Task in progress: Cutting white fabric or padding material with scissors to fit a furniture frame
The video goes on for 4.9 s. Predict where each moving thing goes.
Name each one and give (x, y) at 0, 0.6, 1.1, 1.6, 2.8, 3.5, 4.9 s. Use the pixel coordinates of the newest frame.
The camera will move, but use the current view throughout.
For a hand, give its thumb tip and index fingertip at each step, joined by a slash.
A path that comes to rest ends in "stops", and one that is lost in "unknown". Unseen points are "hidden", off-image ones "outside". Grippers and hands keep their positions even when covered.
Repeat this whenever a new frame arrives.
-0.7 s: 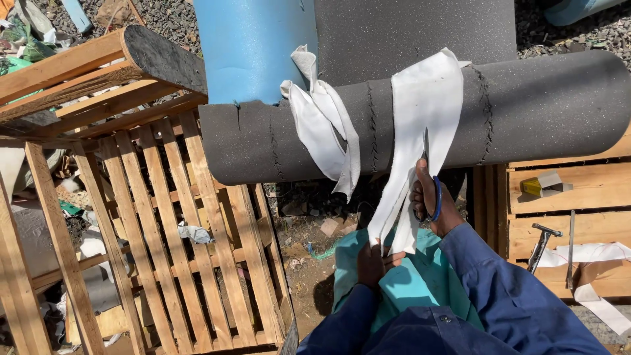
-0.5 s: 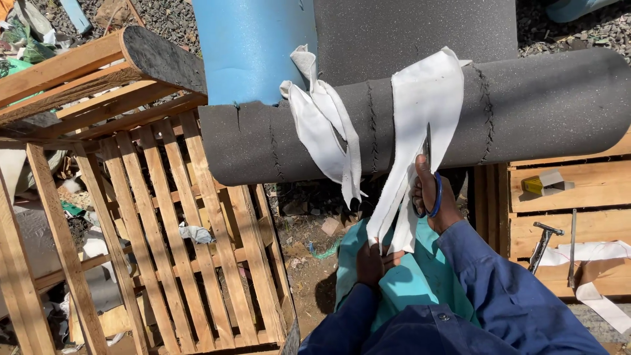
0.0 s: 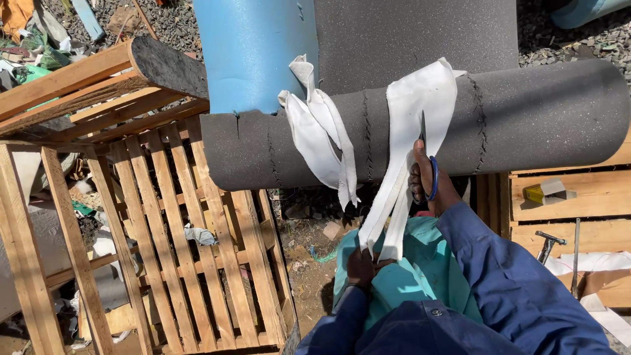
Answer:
blue-handled scissors: (426, 156) (427, 163) (428, 189) (428, 197) (437, 170) (432, 169) (434, 180)
white fabric piece: (412, 136) (417, 114) (417, 125) (422, 142) (425, 140) (423, 132) (417, 135)
left hand: (366, 248)/(378, 251) (412, 127)/(381, 122) (416, 157)/(408, 156) (418, 177)/(414, 180) (404, 215)/(397, 220) (405, 182)/(382, 171) (410, 151)/(395, 148)
right hand: (413, 140)/(421, 174) (414, 149)/(421, 185) (416, 179)/(423, 211) (420, 182)/(421, 219) (432, 155)/(438, 189) (423, 159)/(422, 194) (427, 170)/(425, 204)

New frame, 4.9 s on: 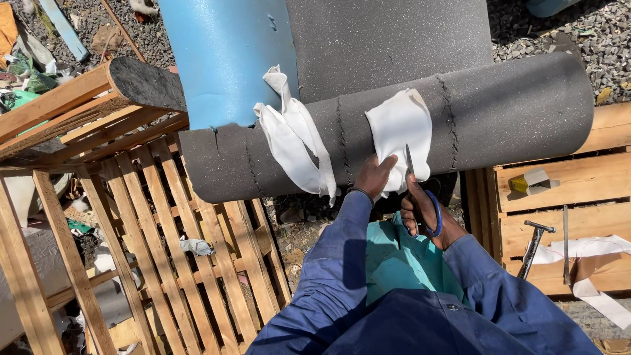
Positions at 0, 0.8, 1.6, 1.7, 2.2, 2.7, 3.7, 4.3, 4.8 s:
blue-handled scissors: (415, 184) (402, 193) (401, 195) (402, 197) (407, 193) (406, 177) (407, 176) (406, 166) (441, 145)
white fabric piece: (400, 138) (389, 152) (382, 155) (381, 157) (377, 168) (382, 140) (382, 155) (382, 159) (394, 177)
left hand: (393, 154)/(381, 152) (389, 179)/(380, 180) (391, 189)/(378, 190) (390, 191)/(375, 192) (385, 206)/(370, 206) (392, 140)/(382, 129) (391, 158)/(386, 163) (389, 173)/(378, 177) (395, 189)/(392, 183)
right hand: (407, 175)/(408, 208) (395, 184)/(405, 218) (389, 187)/(402, 219) (389, 188)/(403, 219) (395, 184)/(410, 213) (397, 172)/(405, 204) (398, 171)/(412, 207) (405, 162)/(402, 199) (446, 138)/(433, 175)

